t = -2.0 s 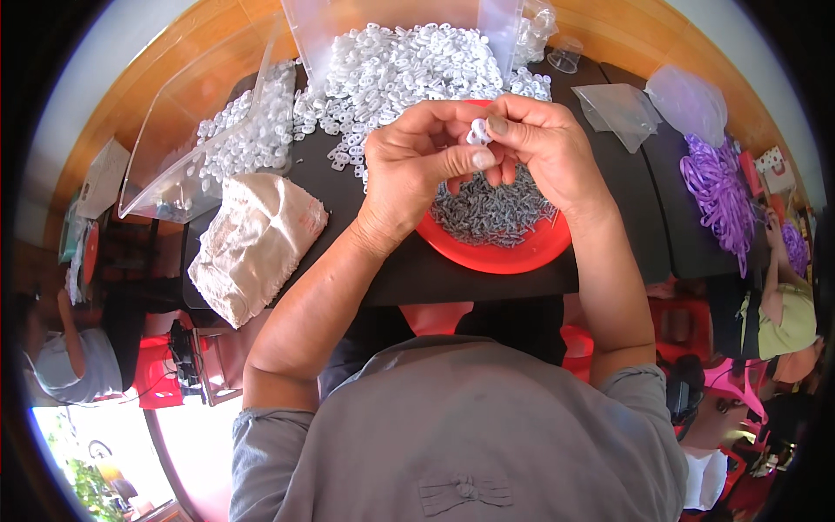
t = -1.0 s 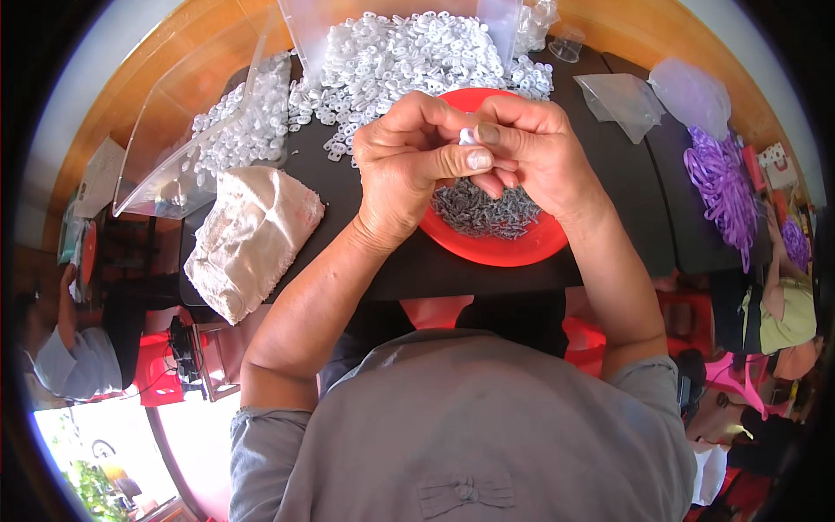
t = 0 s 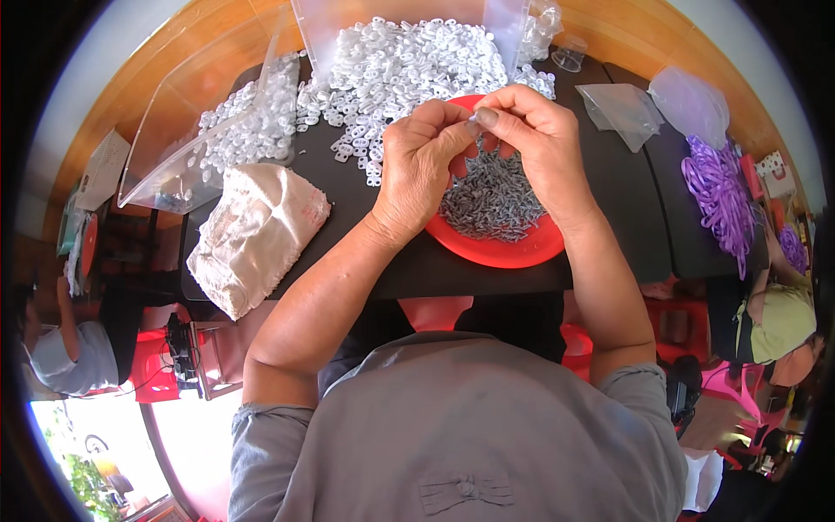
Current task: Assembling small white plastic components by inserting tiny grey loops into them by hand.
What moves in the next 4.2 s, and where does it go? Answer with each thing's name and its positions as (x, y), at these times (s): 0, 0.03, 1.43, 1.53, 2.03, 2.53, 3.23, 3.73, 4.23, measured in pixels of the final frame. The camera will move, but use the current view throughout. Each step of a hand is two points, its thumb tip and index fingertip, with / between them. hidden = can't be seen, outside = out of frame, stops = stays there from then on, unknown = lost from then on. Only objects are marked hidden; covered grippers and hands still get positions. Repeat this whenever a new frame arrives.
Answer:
flat white plastic piece with grey pin: (472, 120) (472, 119) (470, 118) (467, 119) (464, 112) (468, 118) (445, 104) (428, 96) (434, 101)
rounded white plastic cap piece: (478, 116) (477, 115) hidden hidden (509, 118) hidden hidden (470, 181) (473, 183)
left hand: (475, 126)/(475, 130) (475, 127)/(475, 131) (473, 123)/(472, 129) (472, 124)/(470, 131) (467, 114)/(467, 126) (470, 120)/(468, 132) (429, 108)/(447, 109) (414, 99)/(437, 98) (420, 103)/(437, 102)
right hand: (484, 111)/(477, 116) (483, 111)/(476, 117) (487, 117)/(491, 114) (484, 120)/(486, 117) (500, 99)/(496, 99) (481, 116)/(480, 114) (455, 139)/(444, 128) (482, 161)/(481, 153) (479, 186)/(485, 172)

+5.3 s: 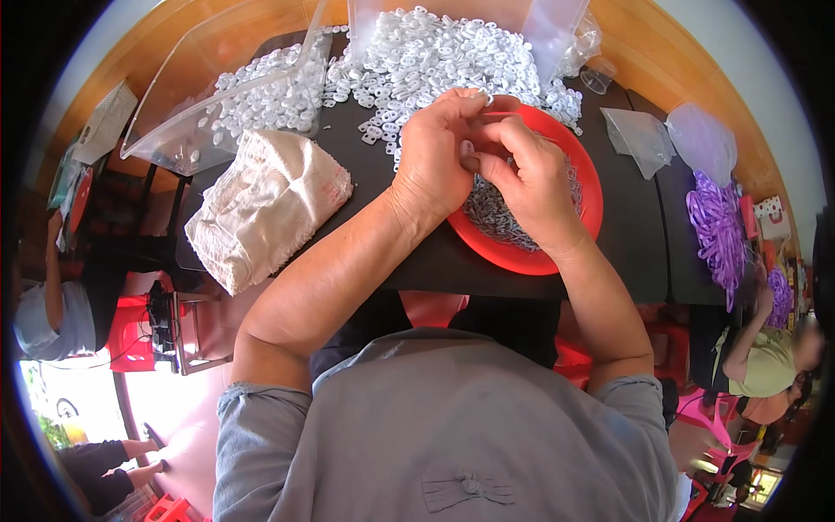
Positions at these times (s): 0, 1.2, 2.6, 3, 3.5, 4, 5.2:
flat white plastic piece with grey pin: (488, 97) (498, 120) (509, 117) (510, 118) (523, 117) (518, 123) (525, 137)
rounded white plastic cap piece: hidden (541, 116) (533, 115) (528, 118) (536, 117) (528, 120) (531, 131)
left hand: (475, 99)/(485, 102) (490, 121)/(497, 131) (506, 123)/(503, 125) (507, 127)/(502, 127) (524, 121)/(515, 130) (519, 128)/(513, 133) (538, 150)/(531, 124)
right hand: (477, 159)/(484, 146) (540, 113)/(535, 105) (541, 114)/(531, 113) (539, 116)/(529, 117) (547, 114)/(535, 122) (539, 116)/(527, 124) (546, 123)/(532, 143)

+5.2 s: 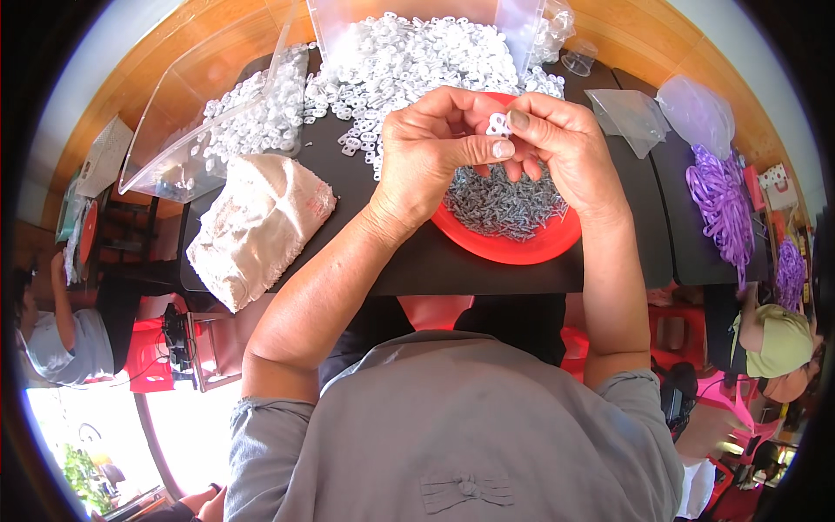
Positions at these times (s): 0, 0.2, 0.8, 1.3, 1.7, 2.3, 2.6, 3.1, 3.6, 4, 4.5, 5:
flat white plastic piece with grey pin: (494, 129) (498, 134) (491, 148) (478, 135) hidden hidden hidden hidden hidden hidden hidden hidden
rounded white plastic cap piece: (498, 121) (499, 124) (492, 141) (480, 129) (531, 89) (523, 88) (507, 92) (510, 91) (495, 107) (466, 119) (447, 110) (450, 112)
left hand: (507, 140)/(499, 115) (512, 147)/(502, 117) (507, 159)/(495, 138) (500, 141)/(492, 127) (515, 107)/(509, 106) (515, 109)/(508, 104) (510, 108)/(504, 103) (511, 110)/(504, 104) (485, 131)/(482, 127) (442, 120)/(451, 119) (424, 106)/(433, 105) (428, 106)/(437, 110)
right hand: (513, 112)/(504, 134) (512, 111)/(505, 134) (504, 128)/(498, 149) (507, 119)/(489, 121) (549, 96)/(541, 88) (534, 86)/(527, 83) (501, 93)/(499, 91) (507, 95)/(507, 89) (505, 117)/(499, 97) (483, 125)/(489, 120) (461, 116)/(469, 112) (467, 117)/(471, 113)

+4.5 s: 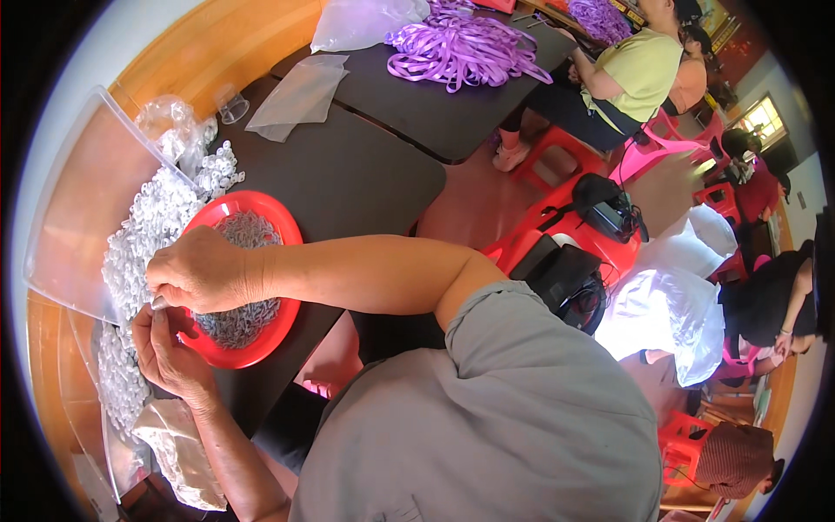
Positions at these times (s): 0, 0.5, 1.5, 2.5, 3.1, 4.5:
left hand: (151, 315)/(157, 303) (153, 312)/(161, 302) (159, 308)/(166, 303) (155, 301)/(164, 295) stops
right hand: (164, 300)/(164, 292) (166, 297)/(165, 292) (171, 297)/(170, 293) (151, 271)/(158, 270) (156, 283)/(155, 281) (156, 273)/(156, 273)

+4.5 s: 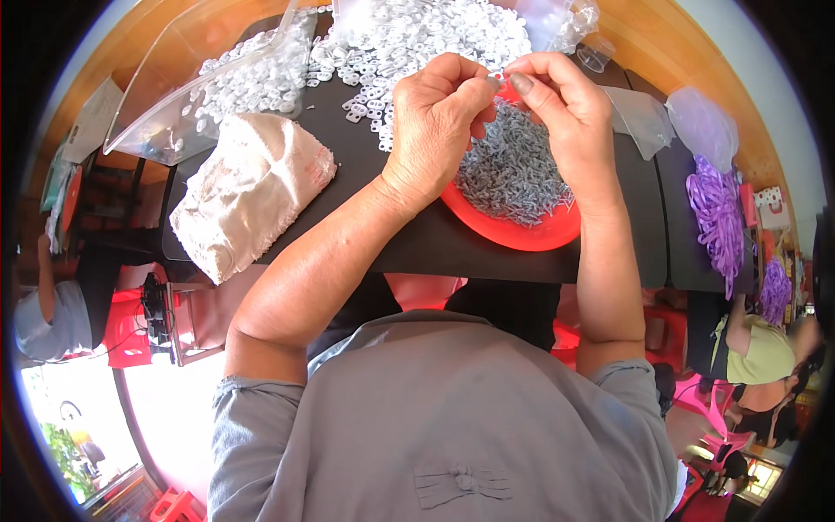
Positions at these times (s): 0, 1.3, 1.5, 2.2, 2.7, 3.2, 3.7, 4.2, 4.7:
flat white plastic piece with grey pin: (496, 77) (490, 78) (491, 80) (493, 81) (491, 80) (489, 78) (499, 82) (511, 99) (512, 104)
rounded white plastic cap piece: hidden (524, 74) (517, 76) (516, 77) (503, 78) (504, 80) (508, 78) (517, 90) (514, 92)
left hand: (491, 82)/(491, 92) (493, 84)/(487, 93) (495, 85)/(488, 95) (492, 87)/(489, 97) (493, 85)/(492, 96) (487, 80)/(487, 92) (501, 86)/(498, 97) (518, 109)/(506, 87) (522, 116)/(515, 79)
right hand: (522, 77)/(514, 75) (532, 74)/(523, 56) (529, 79)/(516, 58) (525, 79)/(511, 60) (513, 84)/(498, 66) (525, 76)/(510, 70) (522, 76)/(507, 84) (533, 77)/(518, 96) (533, 86)/(520, 107)

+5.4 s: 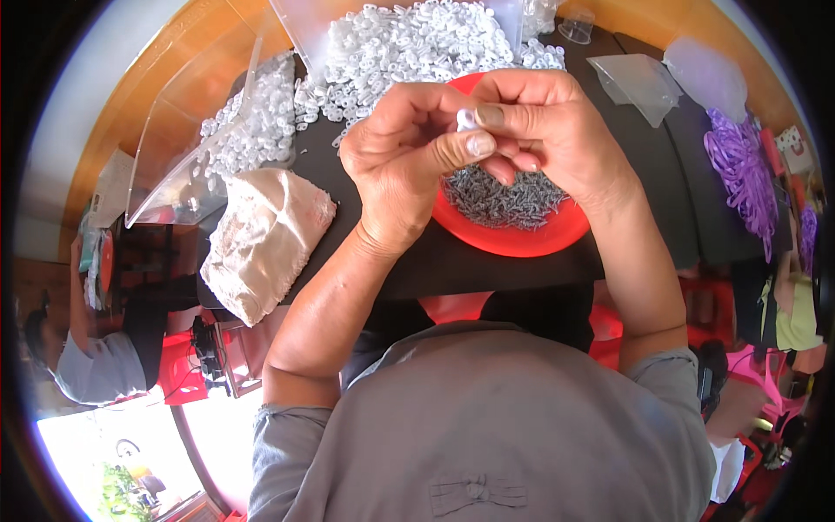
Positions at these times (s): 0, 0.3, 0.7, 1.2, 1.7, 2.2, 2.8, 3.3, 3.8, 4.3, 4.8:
flat white plastic piece with grey pin: (466, 125) (465, 125) (467, 86) (464, 93) (448, 90) (465, 89) (452, 93) (448, 88) (449, 99) (453, 97) (457, 94)
rounded white plastic cap piece: (466, 117) (465, 117) (472, 79) (471, 89) (502, 76) hidden hidden (497, 68) (500, 69) (498, 75) (492, 83)
left hand: (483, 135)/(469, 110) (484, 132)/(468, 109) (470, 98)/(462, 90) (459, 103)/(465, 104) (443, 99)/(449, 106) (462, 94)/(464, 103) (452, 95)/(454, 104) (446, 92)/(452, 103) (446, 102)/(450, 113) (450, 101)/(454, 113) (453, 100)/(457, 110)
right hand: (480, 105)/(479, 131) (480, 106)/(477, 130) (485, 80)/(481, 95) (475, 87)/(471, 92) (503, 71)/(496, 73) (484, 83)/(483, 82) (466, 93)/(469, 92) (505, 67)/(488, 51) (512, 71)/(489, 56) (505, 71)/(492, 67) (499, 79)/(485, 74)

